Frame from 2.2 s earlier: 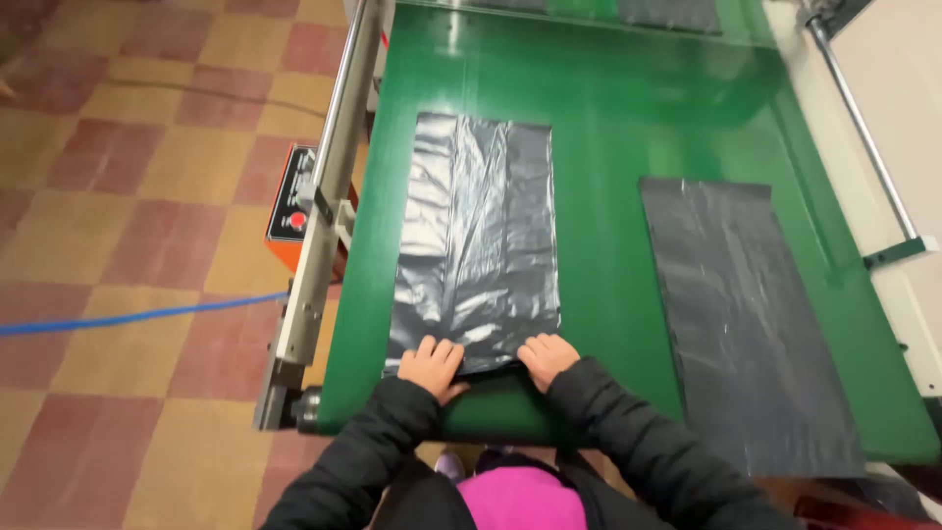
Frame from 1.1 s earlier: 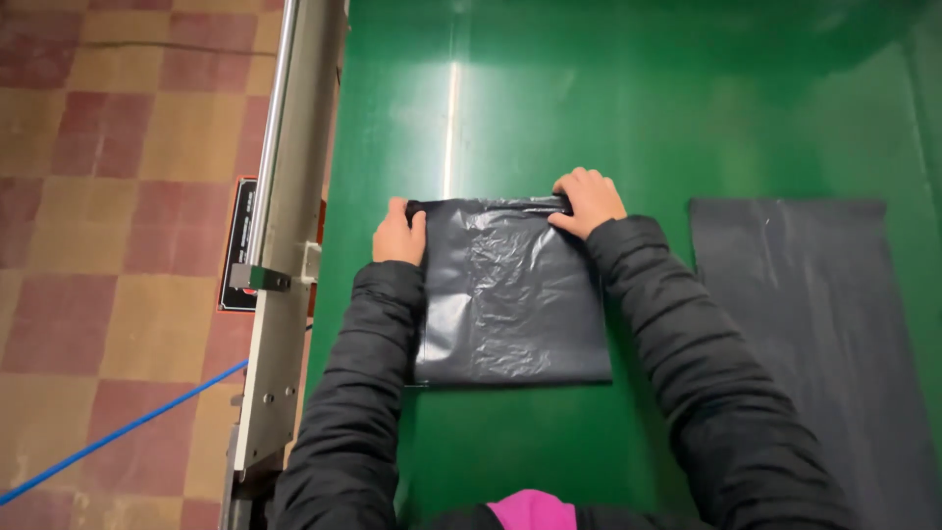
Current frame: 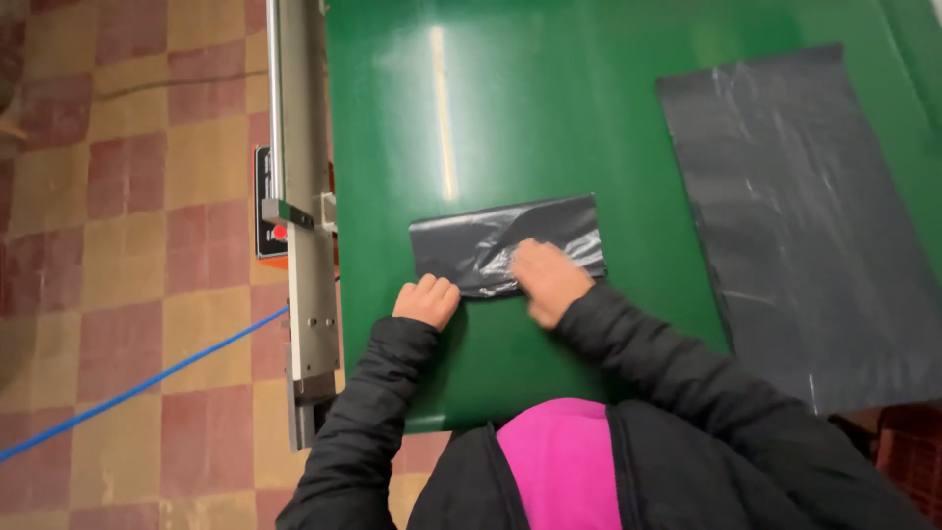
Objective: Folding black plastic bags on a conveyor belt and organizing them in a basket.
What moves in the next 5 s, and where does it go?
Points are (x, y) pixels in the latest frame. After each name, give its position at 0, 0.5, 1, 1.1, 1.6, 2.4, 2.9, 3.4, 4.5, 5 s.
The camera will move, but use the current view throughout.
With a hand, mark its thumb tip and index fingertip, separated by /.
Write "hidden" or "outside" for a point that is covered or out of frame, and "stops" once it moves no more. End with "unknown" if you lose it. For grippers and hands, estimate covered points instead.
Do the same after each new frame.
black plastic bag: (503, 247) (551, 268) (573, 272) (549, 305) stops
black plastic bag: (795, 228) (795, 228) (795, 228) (795, 228) (798, 258) (711, 265) (699, 261) (724, 271) (788, 300) (773, 308)
left hand: (450, 300)/(448, 298) (508, 250)/(504, 267) (652, 332)/(652, 292) (712, 394)/(745, 359) (836, 397)/(866, 386) (659, 191)/(637, 192) (652, 222)/(679, 234) (681, 275)/(645, 244) (801, 277)/(770, 265) (755, 322)/(748, 308)
right hand: (536, 298)/(512, 267) (580, 287)/(571, 288) (687, 431)/(673, 422) (716, 425)/(708, 409) (880, 388)/(873, 373) (815, 169)/(842, 131) (774, 194)/(775, 176) (824, 309)/(817, 297) (836, 344)/(840, 337) (779, 329)/(791, 294)

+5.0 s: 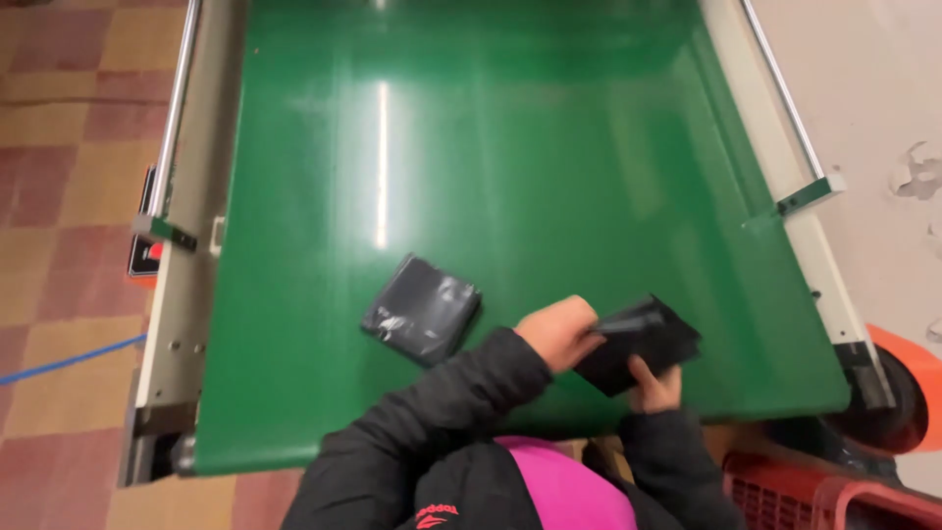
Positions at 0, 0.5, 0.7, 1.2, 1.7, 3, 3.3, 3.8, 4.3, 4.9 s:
black plastic bag: (422, 309) (440, 305) (444, 295) (492, 371) outside hidden hidden hidden hidden hidden
black plastic bag: (636, 346) (436, 298) (438, 289) (526, 378) outside hidden hidden hidden hidden hidden
black plastic bag: hidden hidden hidden hidden hidden (290, 340) (309, 329) (327, 259) (329, 241) (315, 248)
left hand: (600, 343)/(595, 330) (424, 274)/(399, 257) (428, 269)/(396, 258) (468, 369)/(467, 348) (586, 482)/(604, 456) (279, 478)/(273, 415) (254, 468)/(255, 450) (266, 196)/(266, 192) (281, 187)/(273, 183) (254, 224)/(317, 236)
right hand: (631, 359)/(643, 329) (467, 304)/(480, 282) (469, 292)/(487, 274) (510, 380)/(533, 322) outside (394, 475)/(365, 438) (426, 442)/(419, 431) (426, 216)/(430, 204) (396, 188)/(398, 165) (386, 228)/(378, 217)

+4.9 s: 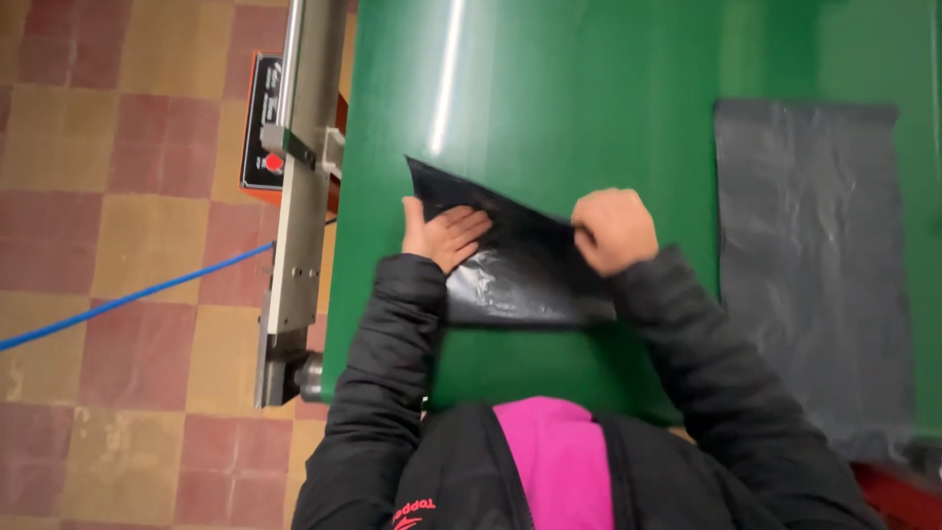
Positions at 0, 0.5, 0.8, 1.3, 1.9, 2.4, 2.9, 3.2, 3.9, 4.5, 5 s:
black plastic bag: (512, 258) (511, 298) (512, 306) (519, 302) (556, 293) (588, 323) stops
black plastic bag: (812, 272) (812, 272) (812, 272) (812, 272) (812, 272) (812, 272) (776, 285) (718, 254) (719, 277) (767, 277) (742, 289)
left hand: (413, 196)/(473, 208) (436, 258)/(417, 228) (514, 279)/(511, 243) (452, 352)/(445, 341) (521, 265)/(501, 261) (719, 395)/(752, 389) (823, 349)/(812, 346) (707, 188)/(697, 173) (671, 219)/(702, 232) (776, 285)/(782, 239) (704, 341)/(711, 320)
right hand: (580, 229)/(577, 219) (574, 332)/(570, 323) (482, 281)/(500, 239) (483, 356)/(480, 307) (564, 306)/(558, 296) (702, 404)/(693, 392) (903, 391)/(925, 370) (847, 216)/(870, 201) (859, 249)/(867, 235) (836, 326)/(864, 289) (782, 334)/(801, 292)

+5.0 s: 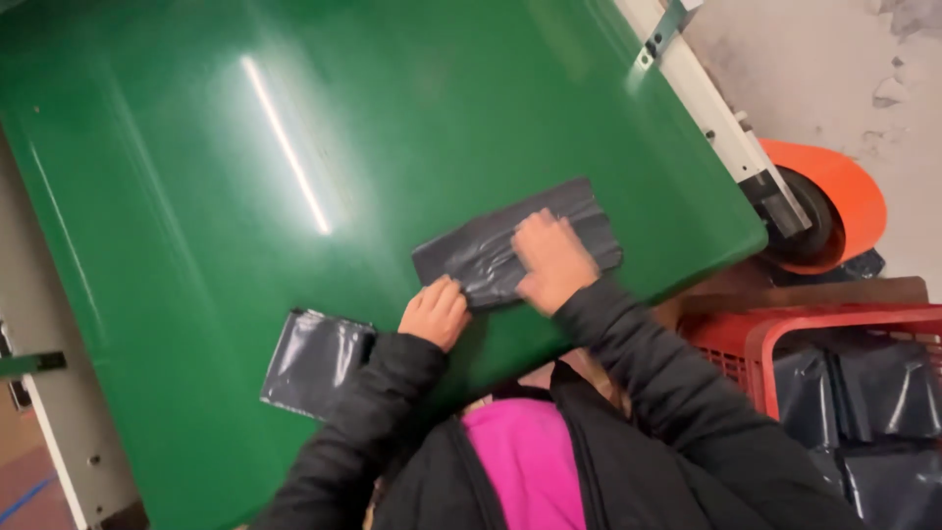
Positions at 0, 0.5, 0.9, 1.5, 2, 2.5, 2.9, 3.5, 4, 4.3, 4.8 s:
black plastic bag: (316, 362) (316, 362) (316, 362) (300, 352) (334, 392) (724, 437) (749, 370) hidden hidden hidden hidden
black plastic bag: (515, 247) (569, 257) (594, 255) (335, 324) (344, 370) (728, 432) (755, 366) hidden hidden hidden hidden
black plastic bag: hidden hidden hidden hidden hidden hidden hidden (179, 327) (166, 381) (192, 392) (228, 319)
left hand: (469, 315)/(463, 294) (533, 236)/(532, 241) (556, 239)/(538, 231) (288, 326)/(258, 314) (316, 387)/(305, 374) (470, 440)/(468, 422) (468, 479)/(467, 464) (418, 475)/(412, 449) (186, 529)/(141, 500) outside (83, 298)/(78, 290)
right hand: (523, 279)/(517, 236) (597, 279)/(588, 262) (608, 271)/(603, 265) (340, 337)/(349, 306) (339, 387)/(342, 314) (765, 450)/(782, 444) (799, 385)/(805, 384) (599, 361)/(610, 335) (283, 502)/(232, 483) (335, 469)/(327, 463) (229, 238)/(232, 225)

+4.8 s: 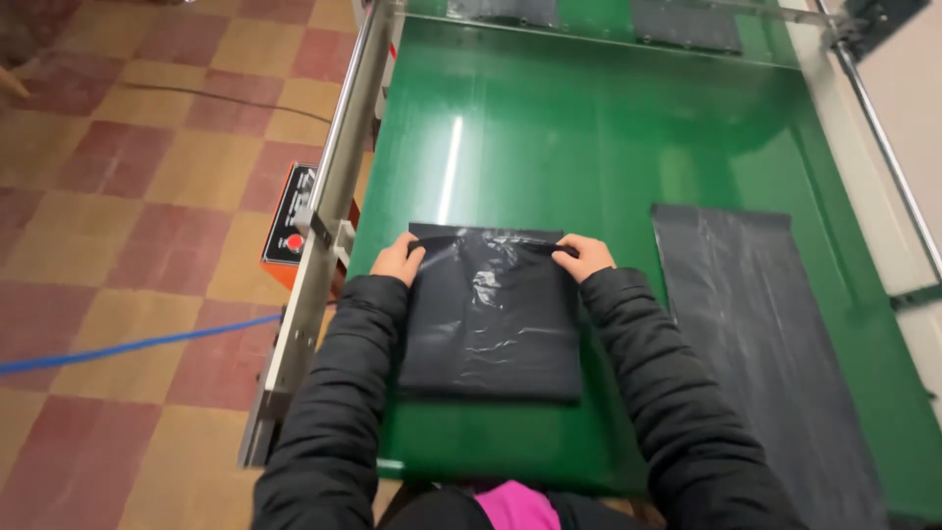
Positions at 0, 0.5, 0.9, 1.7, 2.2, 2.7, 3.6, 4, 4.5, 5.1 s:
black plastic bag: (490, 312) (488, 295) (477, 306) (474, 330) (511, 341) (541, 359) (538, 387) stops
black plastic bag: (765, 361) (765, 361) (765, 361) (765, 361) (765, 361) (765, 361) (714, 376) (680, 386) (688, 377) (723, 421)
left hand: (424, 246)/(419, 238) (428, 227)/(414, 217) (382, 260)/(433, 264) (434, 382)/(431, 321) (472, 299)/(468, 335) (568, 384)/(564, 344) (695, 298)/(700, 287) (651, 291)/(633, 280) (641, 304)/(665, 327) (744, 418)/(751, 380)
right hand: (555, 253)/(558, 244) (533, 238)/(538, 221) (544, 304)/(536, 293) (497, 340)/(515, 299) (502, 380)/(497, 370) (602, 498)/(586, 483) (844, 363)/(854, 343) (775, 320)/(793, 295) (794, 337)/(796, 326) (728, 405)/(748, 375)

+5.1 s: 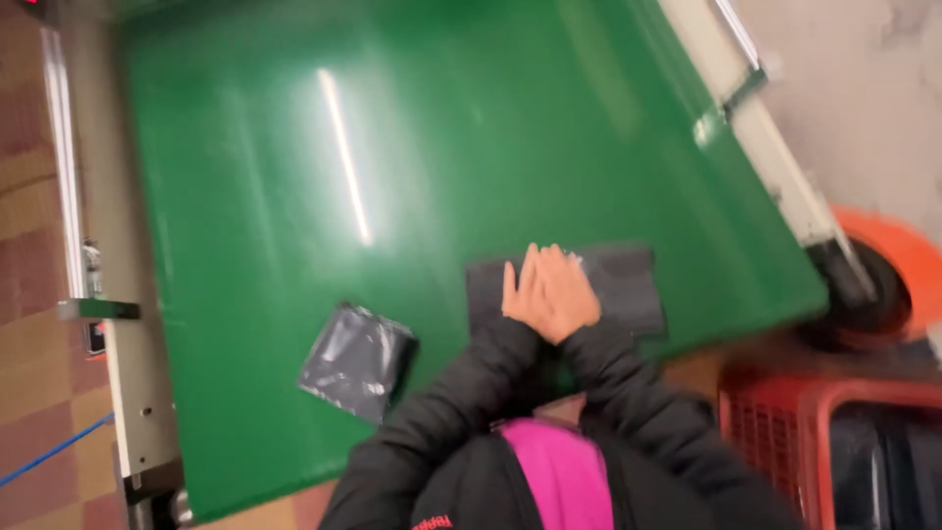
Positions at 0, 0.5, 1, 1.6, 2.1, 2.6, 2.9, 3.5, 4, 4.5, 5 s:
black plastic bag: (358, 362) (358, 362) (358, 362) (358, 362) (355, 308) (426, 360) (749, 456) outside hidden hidden hidden
black plastic bag: (567, 294) (544, 289) (565, 295) (454, 338) (351, 301) (428, 357) (766, 462) outside hidden hidden hidden
black plastic bag: hidden hidden hidden hidden hidden hidden hidden hidden (223, 284) (237, 271) (252, 243)
left hand: (559, 294)/(552, 257) (503, 351)/(499, 342) (532, 278)/(515, 278) (424, 332)/(405, 327) (339, 293)/(309, 281) (408, 350)/(410, 328) (512, 418)/(518, 389) (500, 435)/(500, 419) (377, 419)/(361, 386) (232, 428)/(226, 416) (163, 218)/(167, 229)
right hand: (536, 290)/(541, 256) (513, 360)/(502, 317) (590, 308)/(575, 295) (482, 330)/(484, 300) (371, 308)/(390, 284) (443, 354)/(446, 317) (777, 489)/(780, 490) outside (536, 419)/(556, 382) (387, 393)/(383, 383) (282, 159)/(285, 152)

